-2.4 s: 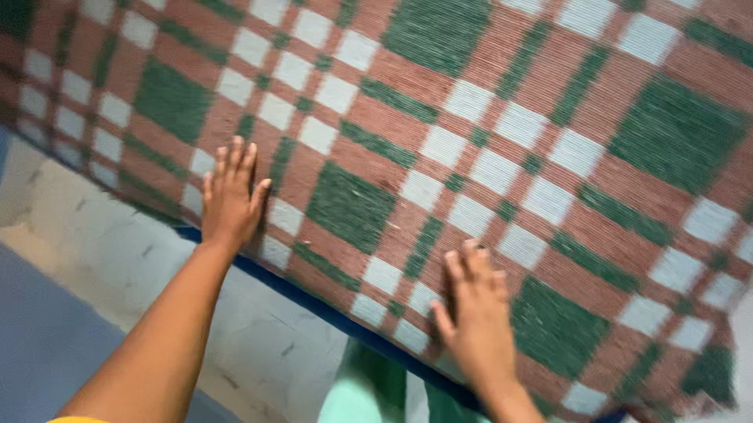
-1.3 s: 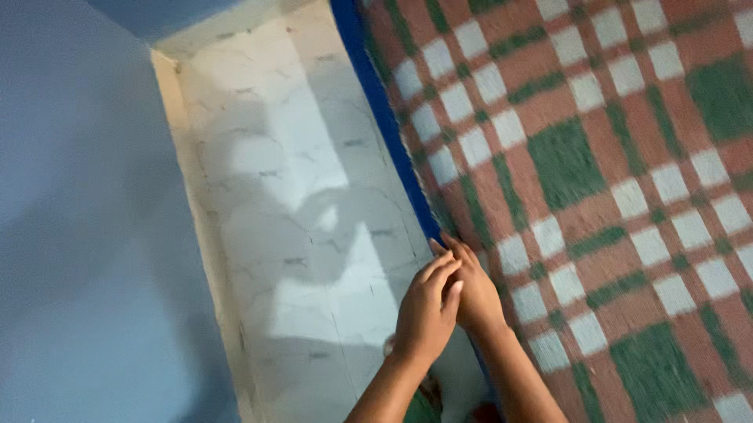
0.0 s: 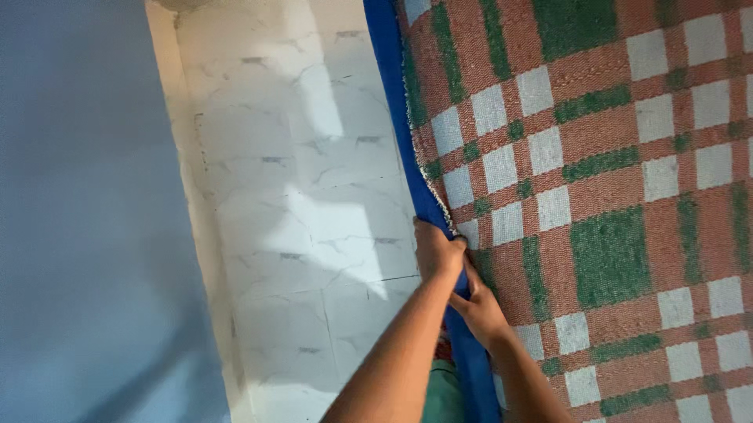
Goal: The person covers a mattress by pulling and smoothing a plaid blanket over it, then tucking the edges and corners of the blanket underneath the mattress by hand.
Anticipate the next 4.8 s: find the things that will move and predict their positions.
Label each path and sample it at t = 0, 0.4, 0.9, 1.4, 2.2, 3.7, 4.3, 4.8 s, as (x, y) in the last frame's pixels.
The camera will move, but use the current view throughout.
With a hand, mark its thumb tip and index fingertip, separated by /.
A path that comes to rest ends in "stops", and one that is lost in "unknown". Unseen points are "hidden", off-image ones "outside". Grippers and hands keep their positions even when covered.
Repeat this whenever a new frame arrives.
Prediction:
pink, green and white plaid blanket: (600, 194) (612, 208) (609, 140) (594, 72) (536, 68) (596, 308) (611, 389) outside
left hand: (465, 238)/(421, 216) (459, 238)/(420, 226) (455, 240)/(431, 213) (441, 85)/(423, 105) (409, 100)/(397, 108) (502, 385)/(499, 383) outside outside
right hand: (442, 293)/(461, 253) (446, 309)/(459, 281) (448, 294)/(459, 265) (415, 207)/(426, 184) (406, 227)/(429, 181) (468, 393)/(471, 381) outside outside

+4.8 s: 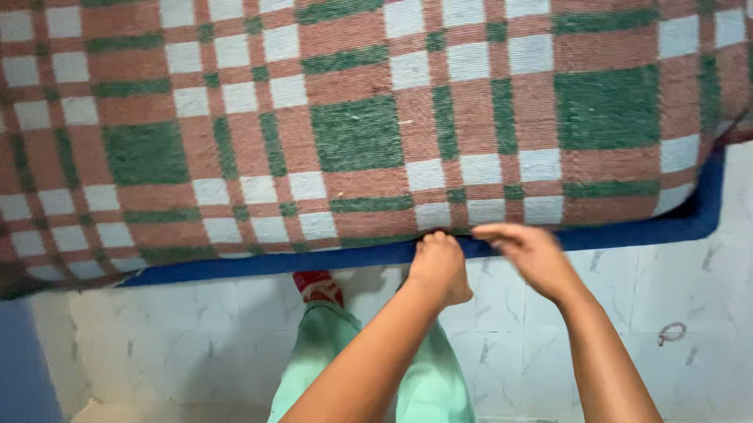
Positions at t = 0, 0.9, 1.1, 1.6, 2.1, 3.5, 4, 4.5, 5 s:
pink, green and white plaid blanket: (359, 123) (450, 38) (427, 24) (395, 48) (393, 48) (504, 53) (504, 68) (454, 107) (395, 118)
left hand: (460, 285)/(445, 247) (605, 234)/(628, 147) (596, 229)/(623, 143) (549, 280)/(580, 247) (551, 280)/(562, 240) (702, 199)/(671, 114) (649, 207)/(637, 155) (493, 268)/(491, 241) (481, 266)/(477, 254)
right hand: (504, 243)/(489, 223) (609, 219)/(640, 198) (602, 229)/(623, 199) (595, 238)/(614, 245) (577, 246)/(588, 221) (719, 127)/(671, 146) (701, 211)/(717, 174) (546, 273)/(507, 246) (504, 259)/(487, 247)

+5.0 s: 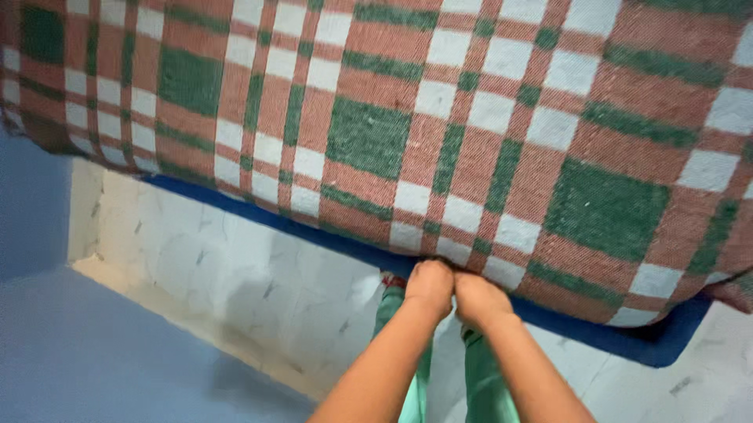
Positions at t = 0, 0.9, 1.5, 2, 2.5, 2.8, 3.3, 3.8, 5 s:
pink, green and white plaid blanket: (424, 129) (408, 139) (408, 152) (408, 159) (372, 153) (356, 165) (367, 153) (380, 143) (380, 131)
left hand: (441, 296)/(443, 283) (448, 282)/(447, 279) (446, 276)/(448, 277) (336, 279)/(345, 258) (355, 282)/(361, 259) (350, 283)/(357, 256) (355, 266)/(357, 247) (368, 275)/(374, 260) (375, 263)/(382, 255)
right hand: (461, 299)/(453, 282) (453, 310)/(451, 281) (450, 299)/(457, 288) (449, 294)/(450, 281) (451, 288)/(455, 285) (424, 308)/(433, 280) (385, 294)/(376, 249) (390, 268)/(392, 252) (377, 242)/(383, 175)

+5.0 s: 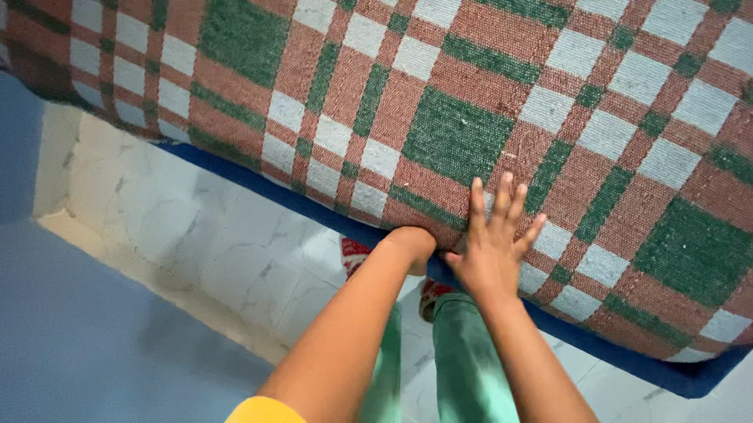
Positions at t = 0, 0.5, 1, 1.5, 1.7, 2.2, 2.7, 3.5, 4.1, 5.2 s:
pink, green and white plaid blanket: (459, 129) (436, 111) (414, 116) (413, 123) (415, 120) (411, 113) (409, 117) (448, 119) (448, 119) (401, 86)
left hand: (419, 268)/(425, 259) (398, 269)/(421, 252) (342, 222)/(341, 148) (331, 180)/(354, 141) (337, 180)/(354, 142) (331, 184)/(356, 145) (343, 223)/(353, 149) (482, 367)/(477, 362) outside (261, 206)/(266, 189)
right hand: (448, 255)/(476, 187) (451, 233)/(472, 176) (460, 229)/(477, 173) (402, 249)/(423, 186) (356, 233)/(359, 202) (351, 240)/(351, 233) (370, 291)/(368, 280) outside outside (281, 243)/(269, 198)

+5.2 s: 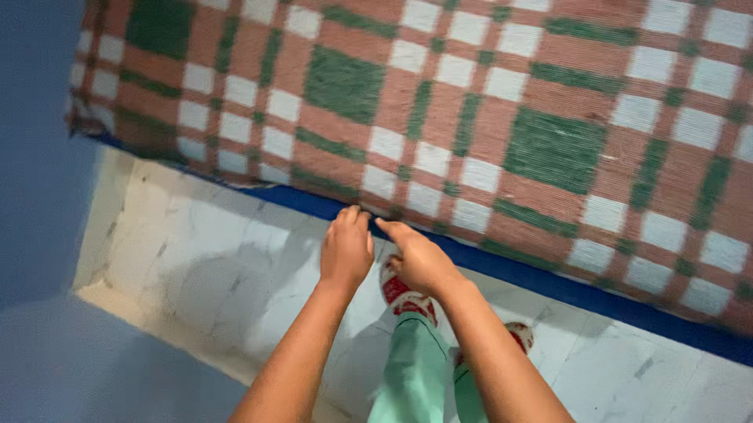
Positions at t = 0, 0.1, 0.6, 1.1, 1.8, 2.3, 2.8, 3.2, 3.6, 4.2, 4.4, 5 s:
pink, green and white plaid blanket: (453, 123) (444, 120) (431, 113) (454, 108) (427, 92) (422, 80) (428, 108) (419, 77) (392, 80) (366, 78) (363, 77) (368, 59)
left hand: (367, 234)/(370, 218) (344, 231)/(349, 211) (353, 216)/(352, 212) (359, 222)/(359, 221) (367, 228)/(370, 224) (374, 218)/(377, 218) (364, 221)/(363, 220) (341, 218)/(345, 211) (255, 191)/(261, 189) (247, 207)/(240, 183) (248, 196)/(244, 180) (284, 201)/(280, 186)
right hand: (394, 266)/(380, 223) (381, 264)/(368, 218) (365, 238)/(373, 217) (376, 236)/(378, 229) (391, 242)/(390, 237) (382, 233)/(377, 222) (410, 266)/(391, 219) (423, 272)/(405, 222) (395, 239)/(399, 238) (254, 220)/(239, 180) (255, 224)/(248, 182) (291, 211)/(294, 199)

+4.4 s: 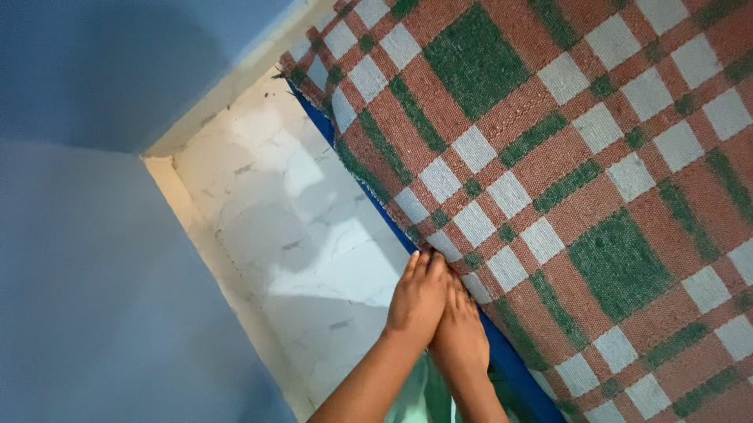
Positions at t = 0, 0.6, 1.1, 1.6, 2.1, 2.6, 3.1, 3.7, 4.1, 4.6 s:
pink, green and white plaid blanket: (571, 176) (565, 147) (549, 166) (539, 159) (535, 137) (545, 101) (529, 32) (466, 71) (510, 87) (487, 106)
left hand: (439, 284)/(441, 261) (448, 283)/(447, 259) (468, 271)/(461, 262) (473, 266)/(469, 264) (467, 271)/(465, 266) (394, 233)/(393, 226) (356, 124)/(356, 139) (349, 130)/(341, 134) (356, 129)/(347, 141) (393, 190)/(381, 210)
right hand: (426, 312)/(446, 268) (445, 293)/(448, 275) (445, 296)/(453, 279) (452, 298)/(465, 284) (446, 301)/(445, 288) (450, 296)/(449, 280) (415, 247)/(414, 217) (360, 234)/(354, 192) (385, 249)/(383, 191) (394, 246)/(387, 206)

